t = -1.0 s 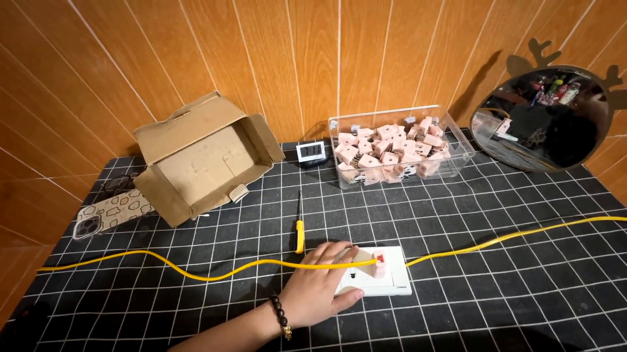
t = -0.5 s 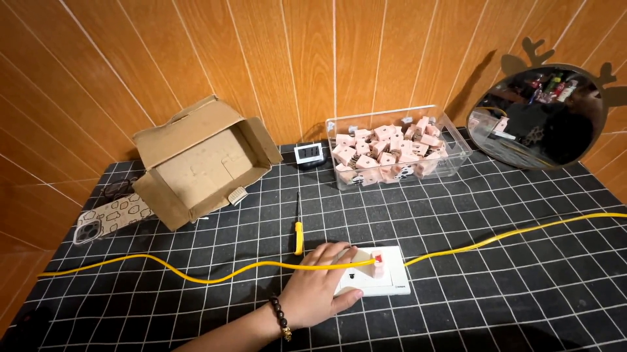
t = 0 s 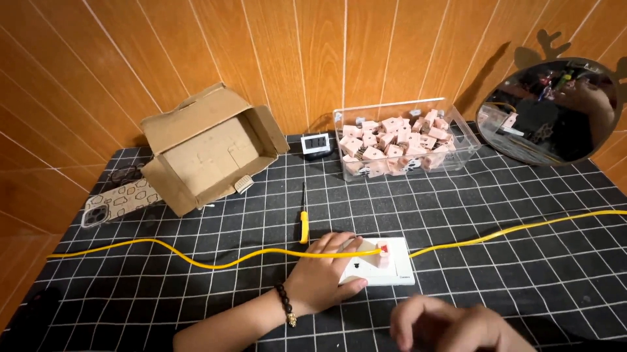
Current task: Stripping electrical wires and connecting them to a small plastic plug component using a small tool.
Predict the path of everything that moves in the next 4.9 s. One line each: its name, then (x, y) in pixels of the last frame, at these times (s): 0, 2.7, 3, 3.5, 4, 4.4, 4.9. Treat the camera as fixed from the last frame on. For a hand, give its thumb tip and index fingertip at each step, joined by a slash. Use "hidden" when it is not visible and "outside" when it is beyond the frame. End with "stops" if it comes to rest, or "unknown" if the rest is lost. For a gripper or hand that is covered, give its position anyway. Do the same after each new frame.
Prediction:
pink plastic plug housing: (383, 255) (383, 255) (383, 255) (383, 255) (383, 255) (383, 255) (383, 269)
left hand: (365, 283)/(360, 241) (365, 282)/(362, 237) (364, 281)/(361, 235) (367, 283)/(363, 237) (367, 281)/(363, 234) (365, 283)/(362, 233) (375, 316)/(383, 291)

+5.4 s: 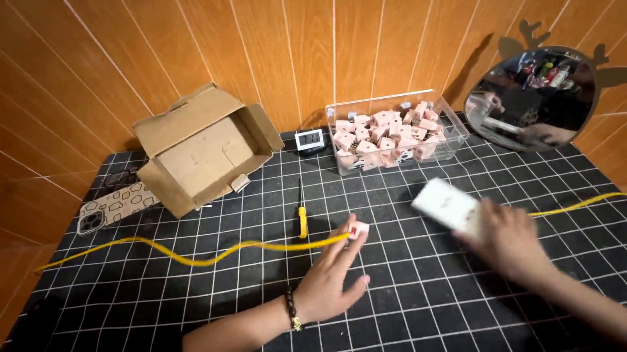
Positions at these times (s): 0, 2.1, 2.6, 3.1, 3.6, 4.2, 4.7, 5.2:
white power strip: (456, 210) (488, 199) stops
yellow-handled screwdriver: (302, 210) (302, 210) (302, 210) (314, 203) (341, 218) (340, 219) (334, 220) (334, 216)
yellow cable with stripped end: (199, 263) (224, 250) (222, 250) (219, 249) stops
pink plastic plug housing: (359, 231) (380, 217) (379, 210) stops
right hand: (458, 238)/(483, 203) (391, 207)/(374, 210) (390, 201)/(370, 204) (387, 207)/(369, 202) (390, 206)/(370, 198) (389, 206)/(369, 197) (387, 211)/(371, 200) (383, 210)/(373, 198)

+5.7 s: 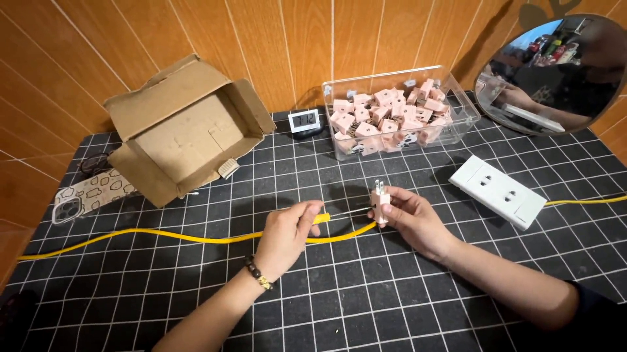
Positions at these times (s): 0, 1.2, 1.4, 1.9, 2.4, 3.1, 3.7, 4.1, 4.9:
left hand: (317, 211)/(324, 203) (326, 217)/(330, 199) (317, 208)/(326, 204) (323, 215)/(328, 200) (321, 215)/(329, 203) (321, 214)/(323, 204) (327, 222)/(331, 208) (328, 223)/(340, 216) (327, 221)/(327, 207)
right hand: (379, 206)/(371, 190) (379, 204)/(372, 190) (379, 206)/(372, 191) (379, 205)/(372, 192) (379, 203)/(372, 190) (383, 195)/(369, 189) (389, 199)/(367, 185) stops

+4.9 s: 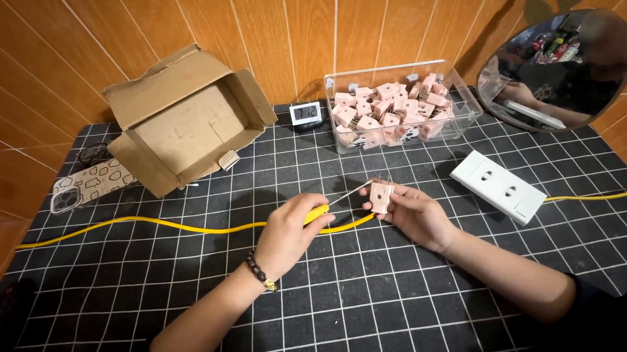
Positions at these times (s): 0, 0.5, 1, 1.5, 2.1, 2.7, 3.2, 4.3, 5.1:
yellow-handled screwdriver: (321, 210) (334, 213) (332, 213) (325, 211) (325, 208) (320, 205) (342, 244) (341, 236) (343, 245)
pink plastic plug housing: (381, 197) (379, 198) (378, 196) (376, 199) (379, 201) (388, 204) (387, 203) (428, 175) (428, 175)
metal plug prong: hidden hidden hidden hidden hidden hidden hidden (374, 175) (380, 186)
metal plug prong: hidden hidden hidden hidden hidden hidden hidden (380, 175) (388, 188)
left hand: (328, 215)/(328, 200) (329, 221)/(340, 211) (329, 223)/(341, 214) (325, 207)/(328, 204) (321, 205)/(328, 200) (318, 204)/(323, 195) (333, 244)/(338, 231) (333, 237)/(338, 223) (336, 245)/(340, 232)
right hand: (391, 194)/(368, 180) (394, 194)/(366, 181) (388, 197)/(371, 179) (383, 199)/(371, 179) (380, 200)/(370, 181) (380, 198)/(372, 191) (388, 191)/(372, 193) (362, 264)/(341, 226) (394, 198)/(381, 195)

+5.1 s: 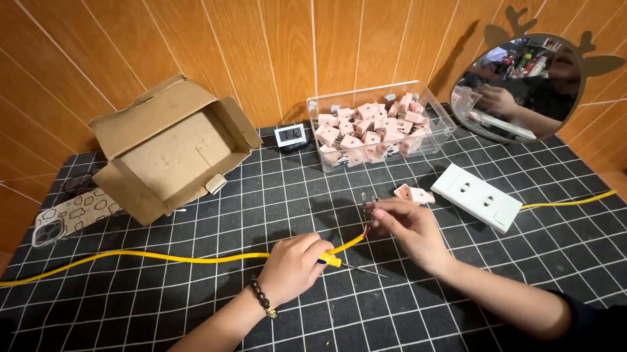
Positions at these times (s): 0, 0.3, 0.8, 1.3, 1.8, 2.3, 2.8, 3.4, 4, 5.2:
yellow-handled screwdriver: (333, 261) (332, 248) (321, 230) (319, 229) (320, 229) (321, 229) (326, 256) (326, 265) (319, 227) (318, 227)
left hand: (326, 262)/(330, 249) (337, 259)/(328, 237) (321, 233)/(319, 225) (320, 234)/(319, 223) (321, 240)/(325, 223) (317, 232)/(324, 223) (332, 256)/(323, 245) (332, 252)/(325, 250) (319, 233)/(317, 222) (316, 231)/(322, 221)

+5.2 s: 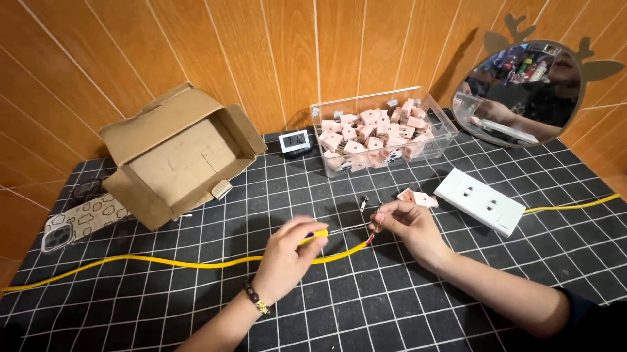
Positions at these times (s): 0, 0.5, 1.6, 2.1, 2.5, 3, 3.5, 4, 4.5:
yellow-handled screwdriver: (321, 234) (322, 232) (327, 266) (334, 283) (330, 289) (329, 288) (322, 288) (329, 294) (331, 276)
yellow cable with stripped end: (190, 265) (189, 266) (197, 265) (175, 236) stops
pink plastic plug housing: (407, 198) (407, 198) (407, 198) (407, 198) (407, 198) (403, 196) (362, 261) (360, 268) (362, 262)
metal plug prong: (374, 221) (376, 220) (376, 218) (356, 253) (353, 264) (352, 261) (355, 259) (356, 264) (353, 259)
left hand: (320, 238)/(325, 228) (324, 241)/(327, 224) (325, 263)/(326, 252) (335, 257)/(346, 239) (335, 264)/(347, 256) (333, 263)/(346, 255) (344, 265)/(350, 255) (338, 262)/(352, 260) (343, 264)/(341, 244)
right hand: (380, 219)/(377, 215) (380, 218)/(377, 214) (380, 210)/(377, 213) (364, 259)/(357, 254) (387, 248)/(376, 220) (408, 205)/(403, 196) (360, 273)/(356, 270) (354, 280)/(354, 285) (354, 268)/(350, 272)

